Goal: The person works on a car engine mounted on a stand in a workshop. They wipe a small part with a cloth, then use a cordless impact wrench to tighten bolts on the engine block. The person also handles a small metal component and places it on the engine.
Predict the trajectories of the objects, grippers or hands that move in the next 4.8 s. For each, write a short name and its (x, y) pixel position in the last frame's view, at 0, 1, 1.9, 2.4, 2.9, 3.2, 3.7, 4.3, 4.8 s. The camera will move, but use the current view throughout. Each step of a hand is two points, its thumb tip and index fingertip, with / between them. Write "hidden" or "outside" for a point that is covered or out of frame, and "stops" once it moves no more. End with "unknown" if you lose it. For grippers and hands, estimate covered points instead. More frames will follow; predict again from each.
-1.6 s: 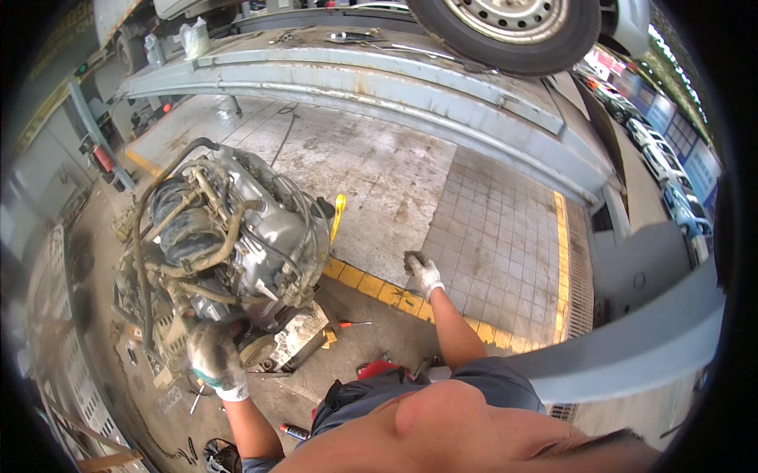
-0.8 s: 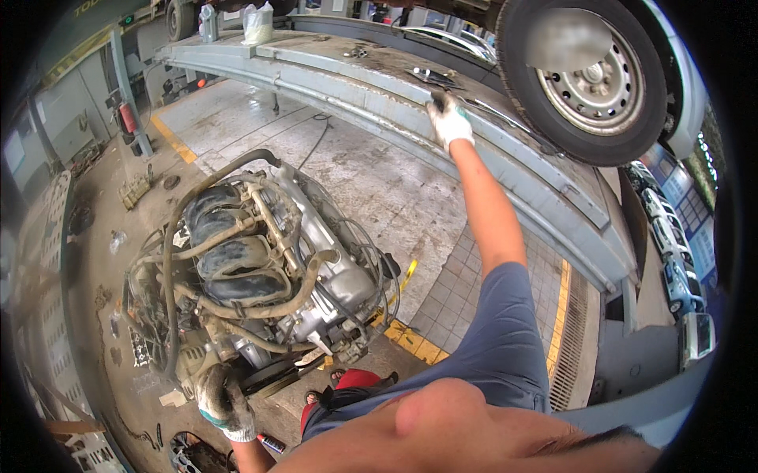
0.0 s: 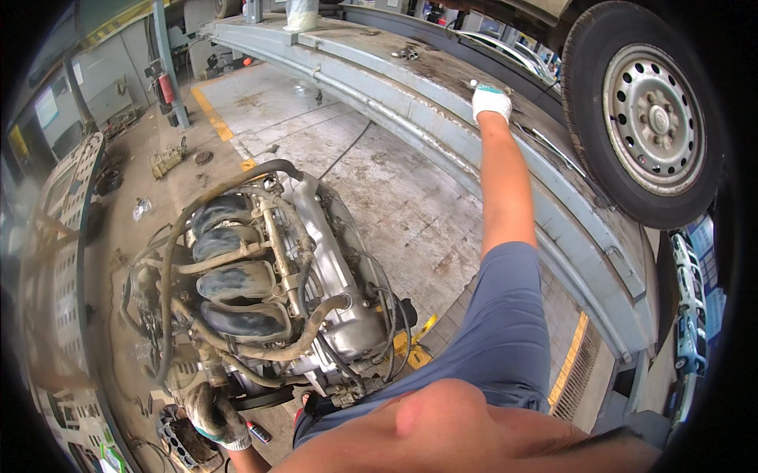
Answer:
sealant blister card package: (488, 89) (257, 117) outside (143, 455) (88, 379) (74, 354) (62, 342) (49, 281) (51, 243)
left hand: (218, 392)/(208, 387) (136, 456)/(114, 431) outside (162, 455)/(158, 458) (86, 381)/(91, 379) (74, 361)/(77, 355) (64, 348)/(69, 349) (51, 287)/(52, 286) (50, 247)/(52, 246)
right hand: (482, 90)/(481, 92) (347, 21)/(318, 29) outside (141, 464)/(132, 449) (94, 379)/(85, 364) (81, 359)/(76, 346) (59, 344)/(60, 333) (46, 282)/(52, 283) (51, 246)/(54, 246)

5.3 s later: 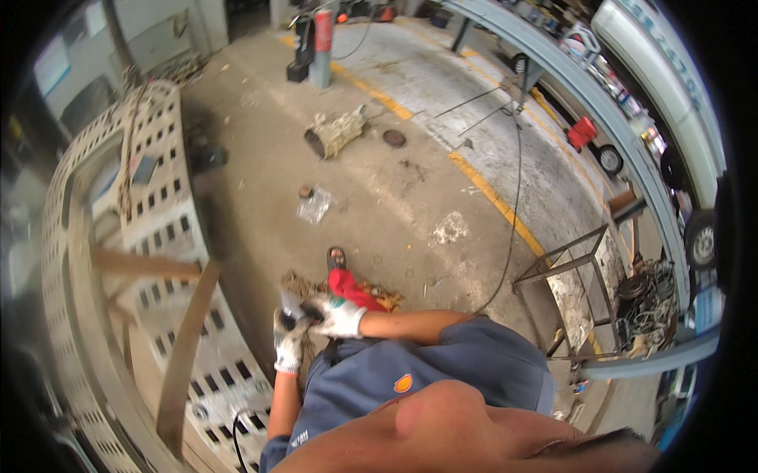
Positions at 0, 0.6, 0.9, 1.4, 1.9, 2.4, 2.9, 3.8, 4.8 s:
sealant blister card package: (293, 307) (304, 174) (328, 142) (319, 121) (312, 126) (306, 119) (309, 119) (317, 109) (317, 117)
left hand: (307, 319)/(296, 306) (308, 186)/(303, 178) (324, 139)/(325, 140) (324, 115)/(330, 118) (313, 124)/(320, 129) (313, 106)/(321, 116) (306, 120)/(314, 116) (312, 104)/(320, 105) (315, 116)/(319, 115)
right hand: (310, 329)/(304, 307) (311, 191)/(313, 182) (327, 145)/(328, 146) (312, 120)/(319, 127) (300, 123)/(307, 128) (303, 121)/(305, 137) (286, 122)/(279, 129) (306, 109)/(293, 122) (301, 118)/(296, 124)

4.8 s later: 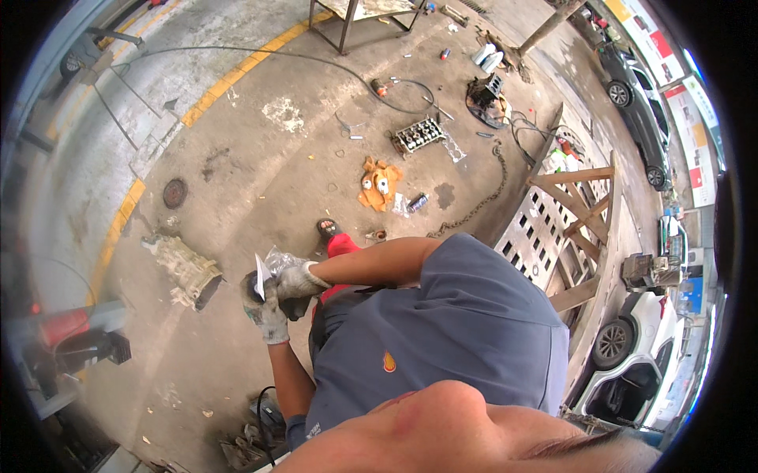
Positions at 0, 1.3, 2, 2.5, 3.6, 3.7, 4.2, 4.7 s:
sealant blister card package: (261, 278) (283, 283) (286, 272) (265, 280) (335, 209) (323, 198) (355, 179) (340, 205)
torn white paper scrap: hidden hidden hidden hidden hidden (349, 208) (391, 218) (391, 218)
left hand: (270, 279)/(258, 274) (261, 269)/(263, 273) (275, 266)/(284, 263) (243, 269)/(258, 262) (308, 193)/(324, 196) (293, 178)/(307, 178) (351, 162)/(344, 163) (355, 188)/(343, 194)
right hand: (269, 302)/(274, 309) (295, 294)/(289, 279) (301, 298)/(300, 291) (289, 317)/(268, 294) (371, 200)/(368, 193) (397, 182)/(395, 182) (361, 187)/(369, 166) (341, 225)/(349, 213)

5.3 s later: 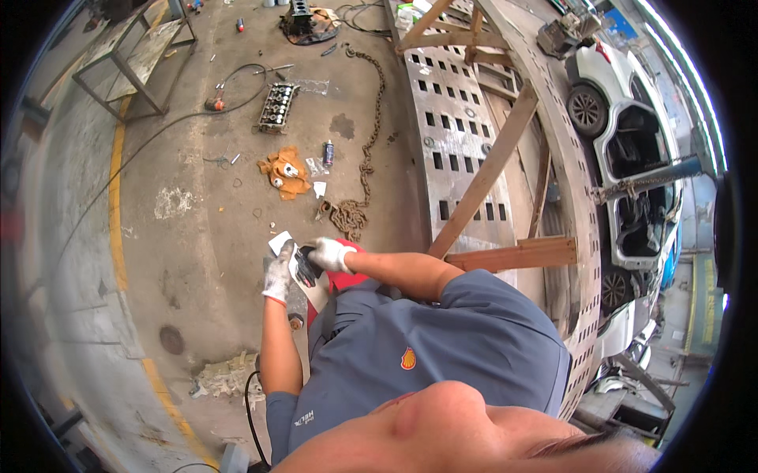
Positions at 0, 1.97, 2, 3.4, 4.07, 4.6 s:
sealant blister card package: (298, 270) (341, 251) (335, 251) (321, 259) (384, 262) (448, 264)
black sealant tube: (306, 268) (350, 252) (344, 251) (366, 231) (387, 252) (500, 229)
small black tube cap: hidden hidden hidden (349, 214) (362, 239) (485, 245)
left hand: (289, 242)/(291, 245) (299, 241)/(311, 233) (291, 242)/(300, 234) (303, 230)/(299, 225) (363, 235)/(360, 231) (487, 204)/(481, 202)
right hand: (311, 258)/(303, 247) (389, 277)/(375, 263) (389, 276)/(373, 258) (376, 246)/(362, 246) (399, 264)/(390, 264) (508, 243)/(506, 225)

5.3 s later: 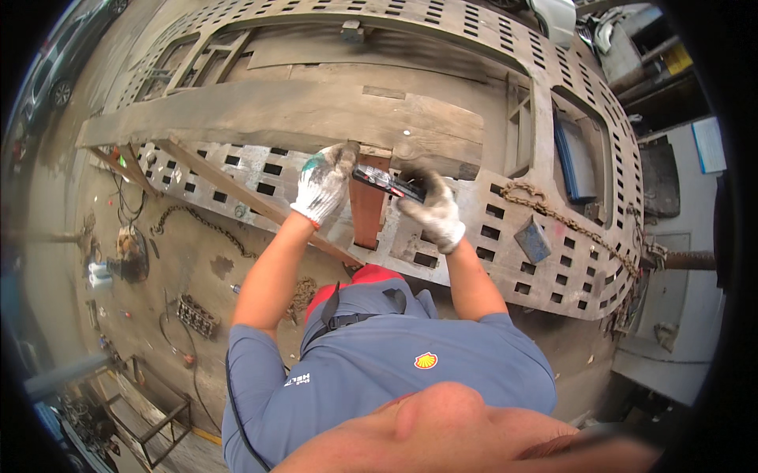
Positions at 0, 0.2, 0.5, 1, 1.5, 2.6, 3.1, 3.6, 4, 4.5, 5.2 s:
black sealant tube: (388, 183) (413, 164) (430, 174) (456, 161) (427, 157) (176, 398) (154, 410) (120, 412) (115, 408) (108, 412) (99, 448)
small black tube cap: (353, 170) (372, 159) (388, 149) (382, 133) (376, 118) hidden hidden hidden hidden hidden hidden
left hand: (355, 148)/(349, 157) (372, 132)/(367, 158) (394, 122)/(386, 145) (386, 108)/(365, 109) (319, 114)/(318, 108) (252, 437)/(254, 432) (223, 451)/(223, 448) (138, 466)/(141, 465) (100, 449)/(103, 453) (101, 448)/(105, 449) (116, 454)/(112, 451)
right hand: (400, 204)/(402, 169) (442, 178)/(436, 152) (416, 169)/(419, 152) (475, 168)/(464, 147) (444, 153)/(430, 144) (178, 403)/(178, 400) (156, 415)/(157, 415) (121, 414)/(122, 413) (117, 411)/(117, 407) (108, 413)/(109, 410) (103, 452)/(100, 449)

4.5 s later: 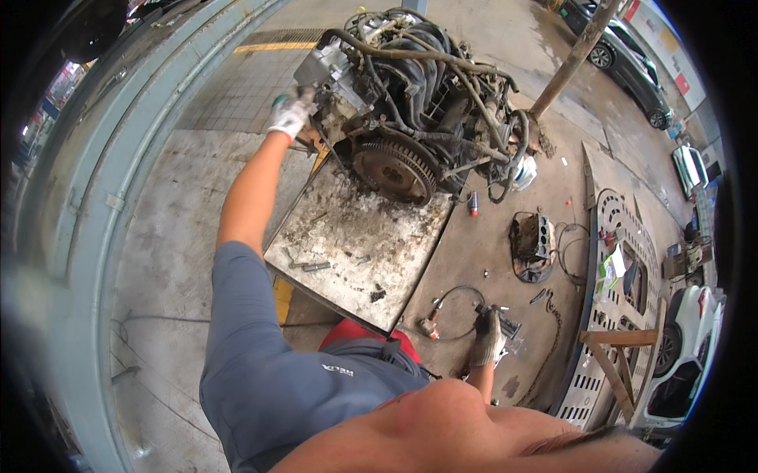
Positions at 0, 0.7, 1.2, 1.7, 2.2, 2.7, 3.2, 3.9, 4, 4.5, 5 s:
black sealant tube: (499, 322) (441, 242) (435, 237) (436, 235) (438, 240) (465, 259) (420, 288) (421, 299) (421, 301) (463, 292) (442, 293)
small black engine sensor: hidden (378, 254) (384, 261) (392, 275) (393, 282) (393, 264) (392, 265) (377, 249) (373, 249) (392, 259) (403, 263)
left hand: (313, 88)/(300, 92) (362, 253)/(367, 230) (384, 272)/(382, 242) (390, 285)/(388, 256) (394, 298)/(393, 271) (389, 280)/(393, 249) (396, 277)/(394, 249) (370, 254)/(368, 243) (369, 246)/(366, 252) (398, 270)/(384, 252) (402, 277)/(398, 255)
right hand: (493, 312)/(492, 308) (419, 251)/(424, 225) (414, 253)/(417, 233) (420, 243)/(418, 233) (427, 245)/(424, 238) (456, 269)/(446, 236) (421, 300)/(406, 259) (413, 312)/(419, 289) (417, 313)/(418, 291) (448, 288)/(454, 277) (419, 286)/(425, 275)

